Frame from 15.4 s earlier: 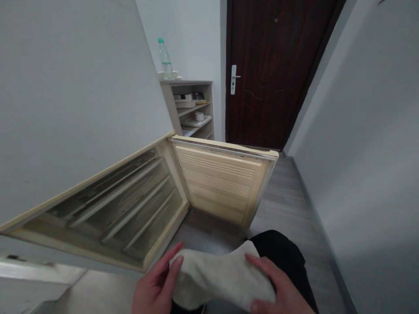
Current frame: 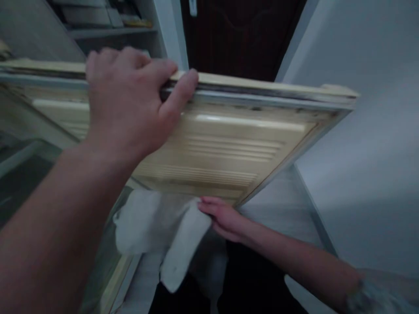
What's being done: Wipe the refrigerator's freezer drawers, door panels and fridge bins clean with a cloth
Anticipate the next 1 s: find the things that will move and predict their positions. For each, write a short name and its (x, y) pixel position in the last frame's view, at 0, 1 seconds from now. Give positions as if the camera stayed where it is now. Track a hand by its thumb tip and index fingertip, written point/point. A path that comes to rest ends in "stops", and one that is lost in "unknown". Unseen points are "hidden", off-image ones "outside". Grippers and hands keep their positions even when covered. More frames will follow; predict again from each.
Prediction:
white cleaning cloth: (164, 231) (350, 273)
cream freezer door: (187, 150) (225, 296)
left hand: (151, 74)/(163, 71) outside
right hand: (194, 207)/(194, 211) (383, 298)/(326, 275)

